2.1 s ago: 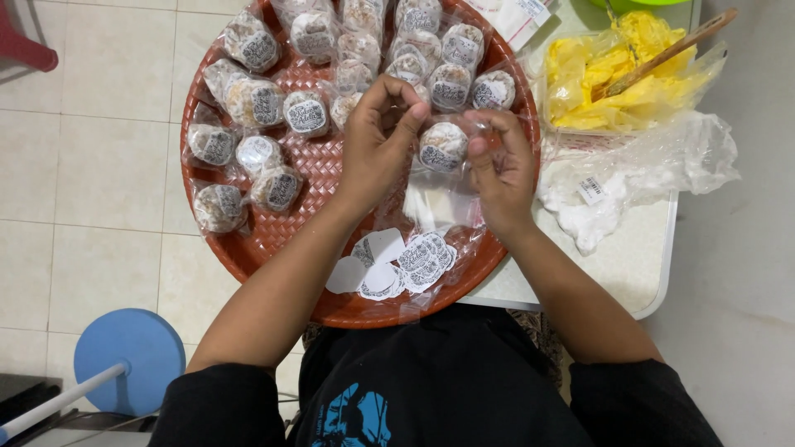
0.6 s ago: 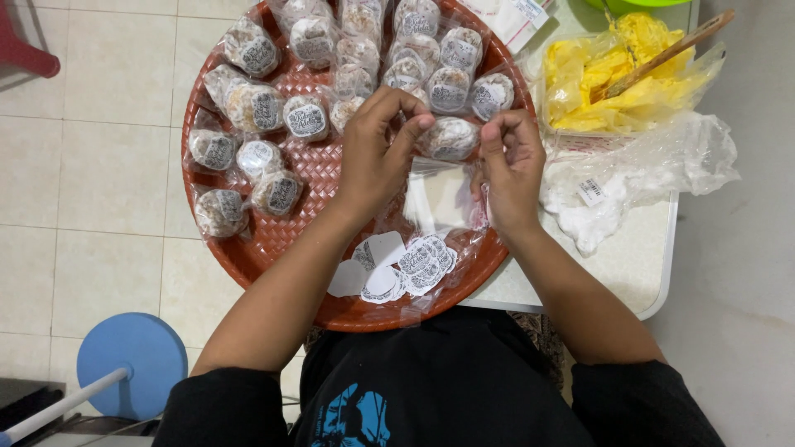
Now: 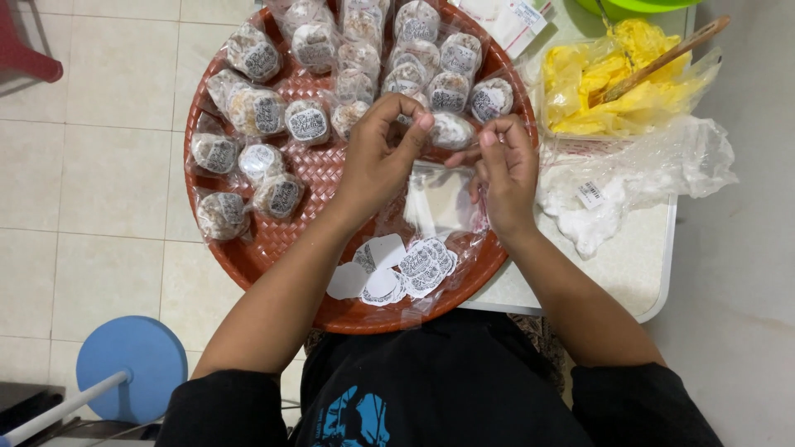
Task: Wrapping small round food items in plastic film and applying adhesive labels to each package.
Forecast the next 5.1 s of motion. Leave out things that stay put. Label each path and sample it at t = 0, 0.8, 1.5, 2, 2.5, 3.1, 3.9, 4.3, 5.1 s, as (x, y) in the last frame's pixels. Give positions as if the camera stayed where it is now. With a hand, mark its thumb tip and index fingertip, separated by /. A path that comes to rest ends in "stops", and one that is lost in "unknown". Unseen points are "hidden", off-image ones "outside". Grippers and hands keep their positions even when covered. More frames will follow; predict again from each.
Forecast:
plastic-wrapped round pastry with label: (450, 132) (458, 120) (453, 129) (464, 153) (456, 139) (256, 44) (312, 70) stops
left hand: (427, 116)/(422, 126) (429, 118)/(416, 136) (455, 149)/(457, 102) (448, 158)/(476, 156) (459, 156)/(450, 107) (290, 40)/(239, 25) (311, 84)/(303, 56) (278, 62)/(271, 28) (292, 78)/(300, 32)
right hand: (493, 134)/(484, 138) (487, 140)/(482, 151) (470, 152)/(478, 161) (526, 119)/(461, 119) (470, 144)/(475, 121) (491, 127)/(495, 134) stops

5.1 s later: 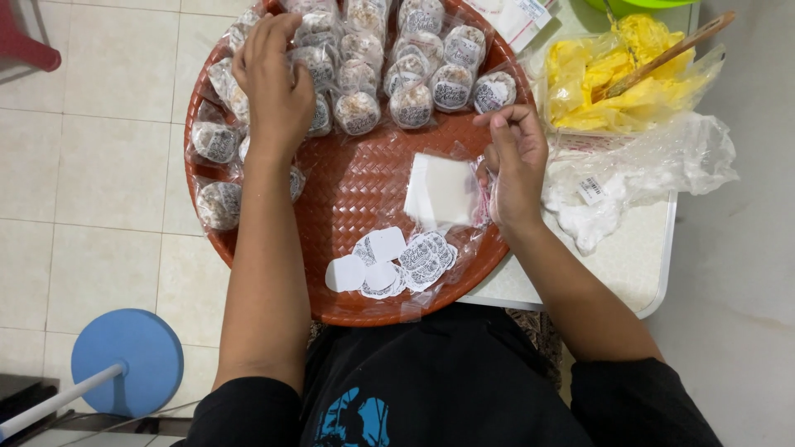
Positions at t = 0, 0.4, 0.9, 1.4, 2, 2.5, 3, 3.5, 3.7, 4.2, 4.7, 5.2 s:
plastic-wrapped round pastry with label: (316, 29) (324, 17) (472, 128) (464, 132) (445, 132) (458, 147) (451, 146) (450, 148) (451, 150) (446, 143) (429, 122) (447, 145)
left hand: (293, 68)/(302, 21) (300, 68)/outside (443, 145)/(464, 100) (445, 121)/(456, 108) (432, 112)/(430, 111) (454, 134)/(457, 136) (453, 133)/(453, 134) (457, 140)/(455, 142) (458, 141)/(456, 144) (440, 123)/(439, 127) (409, 92)/(404, 98) (432, 111)/(424, 110)
right hand: (493, 119)/(495, 126) (492, 120)/(492, 127) (470, 137)/(477, 117) (456, 147)/(465, 122) (453, 136)/(481, 113) (486, 138)/(467, 132) (458, 143)/(465, 131) (459, 141)/(464, 144) (465, 140)/(465, 152) (511, 145)/(504, 150) (536, 115)/(528, 125) (518, 116)/(513, 151)

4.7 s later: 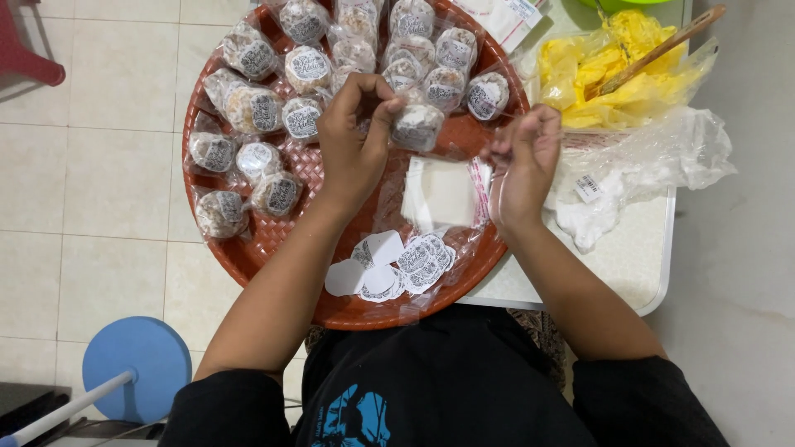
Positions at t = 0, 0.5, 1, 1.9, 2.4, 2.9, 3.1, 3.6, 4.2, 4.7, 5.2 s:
plastic-wrapped round pastry with label: (417, 125) (438, 147) (438, 143) (451, 138) (449, 136) (457, 131) (459, 132) (459, 130) (463, 127) (462, 127) (443, 137)
left hand: (399, 96)/(394, 102) (423, 114)/(415, 113) (424, 112)/(416, 114) (428, 115)/(427, 113) (427, 115)/(425, 124) (433, 120)/(427, 134) (431, 123)/(425, 138) (431, 119)/(427, 141) (436, 133)/(428, 150) (436, 141)/(427, 139) (452, 166)/(445, 124)
right hand: (528, 114)/(521, 124) (510, 116)/(506, 151) (464, 129)/(478, 118) (489, 124)/(484, 124) (489, 124)/(481, 126) (498, 123)/(484, 131) (496, 127)/(485, 139) (498, 123)/(487, 144) (499, 130)/(498, 154) (495, 136)/(501, 152) (473, 145)/(484, 162)

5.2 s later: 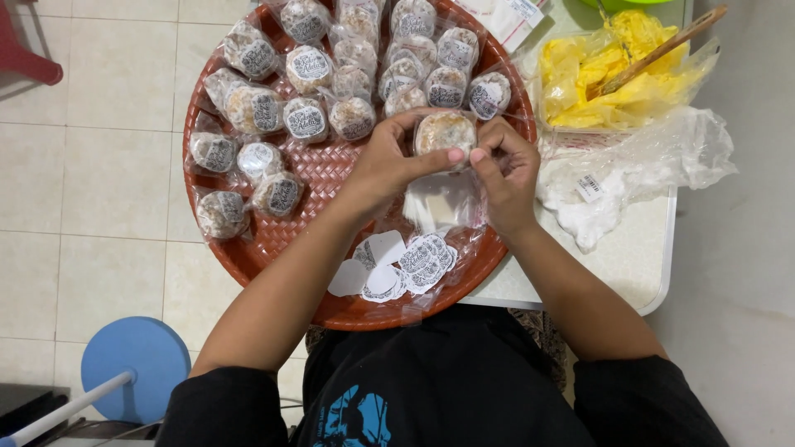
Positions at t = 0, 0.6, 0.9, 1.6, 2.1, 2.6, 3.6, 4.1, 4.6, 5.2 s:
plastic-wrapped round pastry with label: (445, 138) (442, 136) (445, 137) (456, 131) (465, 132) (460, 134) (469, 132) stops
left hand: (454, 167)/(447, 124) (459, 168)/(430, 111) (450, 153)/(434, 115) (421, 106)/(452, 110) (453, 151)/(461, 118) (421, 136)/(441, 95) (449, 136)/(453, 123) (436, 126)/(433, 144) (420, 122)/(424, 126) (438, 136)/(435, 102)
right hand: (475, 146)/(486, 163) (468, 145)/(476, 169) (470, 147)/(478, 169) (488, 135)/(498, 150) (516, 115)/(473, 120) (475, 126)/(475, 104) (478, 130)/(487, 115) (484, 125)/(487, 115) stops

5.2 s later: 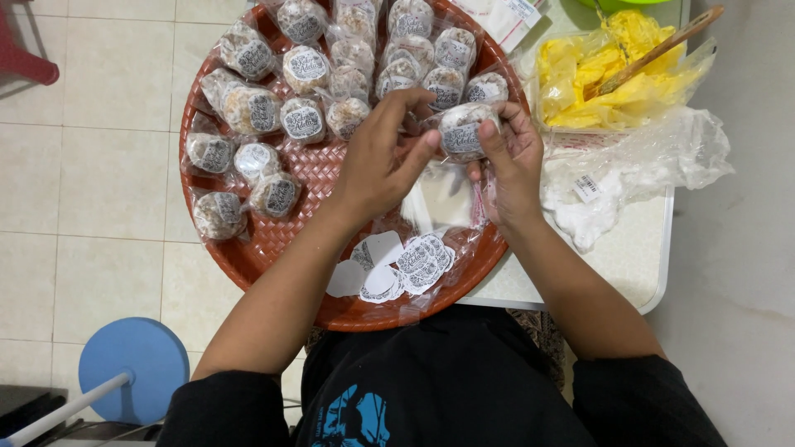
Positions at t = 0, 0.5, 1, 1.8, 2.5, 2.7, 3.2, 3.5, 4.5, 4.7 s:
plastic-wrapped round pastry with label: (468, 132) (464, 132) (464, 134) (399, 102) (270, 242) (277, 244) stops
plastic-wrapped round pastry with label: (348, 118) (348, 118) (348, 118) (348, 118) (348, 118) (348, 118) (348, 118) (348, 118) (454, 130) (452, 133)
left hand: (436, 135)/(433, 102) (456, 159)/(445, 112) (451, 151)/(444, 114) (407, 119)/(396, 94) (278, 249)/(252, 244) (281, 251)/(253, 252) (307, 133)/(291, 84) (326, 101)/(321, 101) (443, 112)/(428, 89) (431, 109)/(429, 106)
right hand: (486, 121)/(486, 114) (479, 125)/(485, 116) (481, 124)/(484, 115) (466, 139)/(477, 119) (470, 128)/(471, 120) (472, 127)/(471, 119) (466, 129)/(467, 124) (469, 130)/(468, 124) (451, 138)/(462, 115) (448, 140)/(462, 117)

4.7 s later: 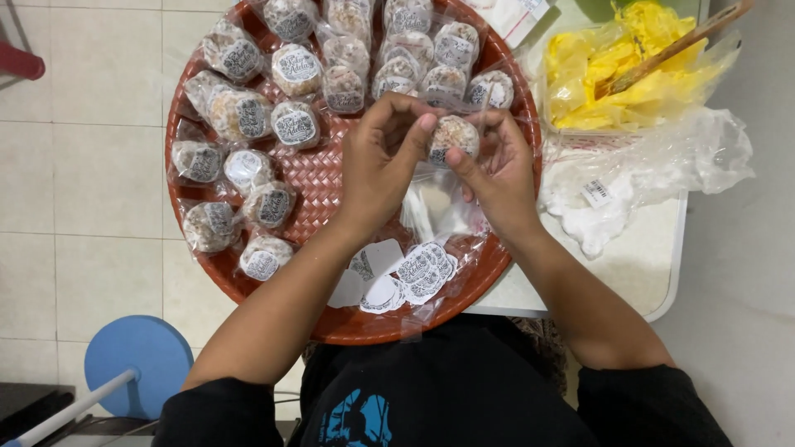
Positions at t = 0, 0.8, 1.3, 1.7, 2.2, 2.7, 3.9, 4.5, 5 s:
plastic-wrapped round pastry with label: (453, 140) (447, 158) (443, 162) (441, 163) (441, 166) (423, 148) (453, 142) stops
left hand: (431, 118)/(429, 115) (446, 142)/(448, 142) (446, 144)/(442, 145) (448, 143)/(443, 152) (444, 141)/(447, 149) (415, 114)/(411, 121) (433, 117)/(432, 112) (437, 124)/(438, 119) (419, 118)/(422, 122)
right hand: (449, 150)/(464, 123) (457, 148)/(465, 144) (450, 150)/(458, 137) (454, 153)/(459, 153) (474, 149)/(474, 164) (562, 145)/(565, 146) (494, 127)/(489, 131) stops

